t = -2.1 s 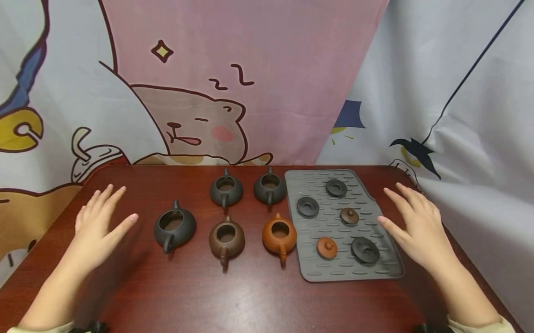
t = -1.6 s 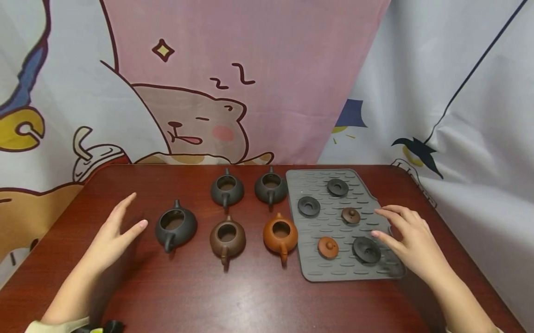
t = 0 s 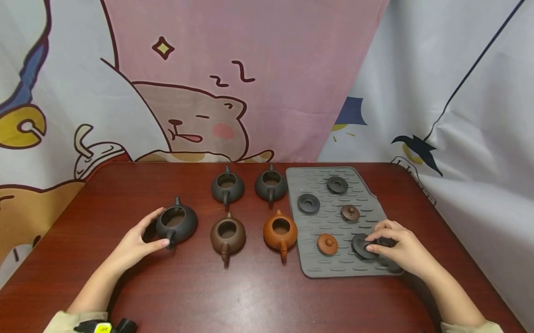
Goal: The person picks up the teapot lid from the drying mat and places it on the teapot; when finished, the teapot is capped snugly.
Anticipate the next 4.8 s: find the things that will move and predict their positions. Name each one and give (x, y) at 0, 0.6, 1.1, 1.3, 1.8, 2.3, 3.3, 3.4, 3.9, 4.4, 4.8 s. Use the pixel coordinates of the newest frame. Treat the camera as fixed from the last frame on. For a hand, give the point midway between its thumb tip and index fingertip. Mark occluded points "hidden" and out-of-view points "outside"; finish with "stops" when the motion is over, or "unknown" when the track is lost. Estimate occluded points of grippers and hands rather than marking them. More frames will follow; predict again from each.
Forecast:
large dark gray teapot lid: (365, 246) (364, 245) (363, 241) (362, 237) (347, 230) (325, 223) (275, 220) (269, 220) (236, 218) (203, 216) (185, 213)
right hand: (374, 247) (371, 246) (371, 243) (369, 239) (355, 232) (332, 225) (280, 222) (274, 222) (240, 219) (208, 215) (189, 211)

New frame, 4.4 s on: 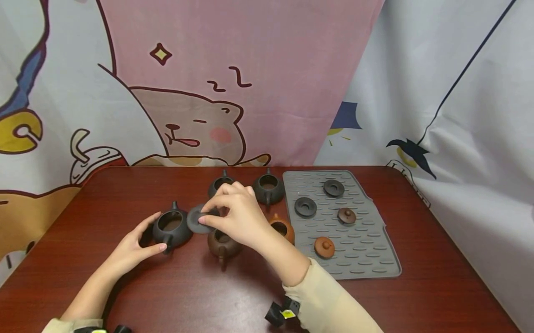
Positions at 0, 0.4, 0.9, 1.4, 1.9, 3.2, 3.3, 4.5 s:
large dark gray teapot lid: (200, 219) (182, 216) (171, 214) (169, 216) (169, 219) stops
right hand: (205, 218) (186, 214) (173, 211) (171, 211) (170, 215) (172, 210) (173, 209) (234, 217)

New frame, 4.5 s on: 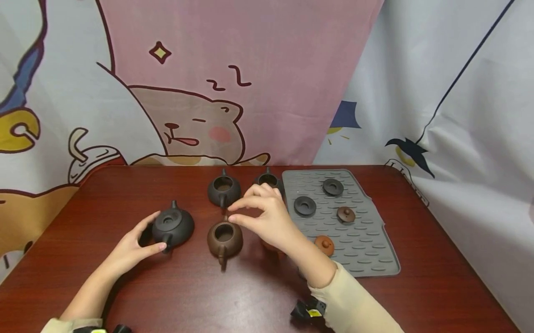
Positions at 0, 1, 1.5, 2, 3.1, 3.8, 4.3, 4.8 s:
left hand: (168, 228) (168, 228) (166, 227) (160, 220) (199, 232) (223, 238) stops
right hand: (234, 216) (312, 213) (337, 211) (348, 207) stops

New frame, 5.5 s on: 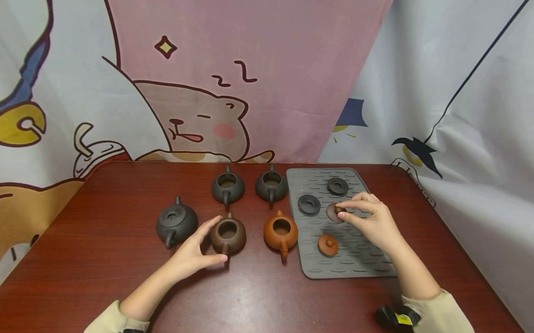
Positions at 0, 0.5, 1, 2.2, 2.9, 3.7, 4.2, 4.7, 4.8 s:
brown teapot lid: (336, 213) (323, 214) (300, 216) (244, 222) (227, 226) stops
right hand: (346, 212) (333, 215) (309, 216) (250, 222) (233, 226) (230, 227) (230, 228) (234, 223) (236, 221)

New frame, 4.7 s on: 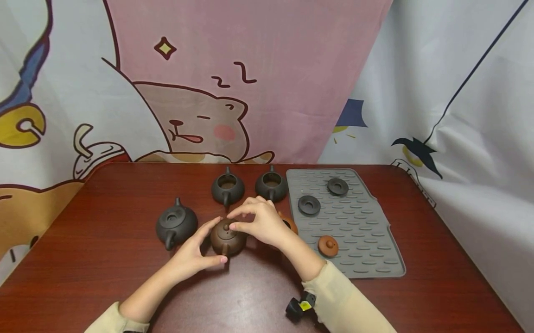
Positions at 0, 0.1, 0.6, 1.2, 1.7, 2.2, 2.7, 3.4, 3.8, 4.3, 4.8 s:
orange teapot lid: (328, 246) (328, 246) (328, 246) (328, 246) (328, 246) (328, 246) (328, 246) (328, 247) (328, 246) (327, 244) (323, 237)
right hand: (234, 224) (236, 222) (258, 220) (297, 225) (325, 232) (338, 236) (339, 241) (336, 245) (336, 245) (336, 243) (330, 237)

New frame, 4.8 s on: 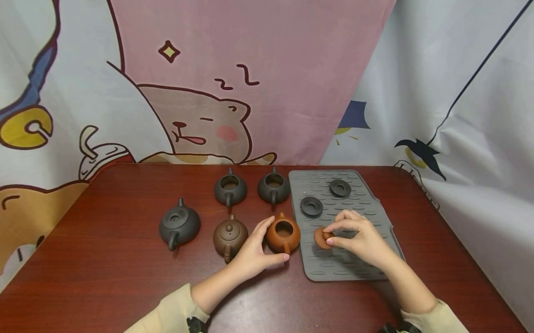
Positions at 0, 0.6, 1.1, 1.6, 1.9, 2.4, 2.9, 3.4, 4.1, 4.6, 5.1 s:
orange teapot lid: (325, 238) (307, 228) (291, 226) (284, 228) stops
right hand: (333, 238) (315, 228) (298, 225) (291, 227) (289, 228) (291, 224) (311, 207) (320, 204) stops

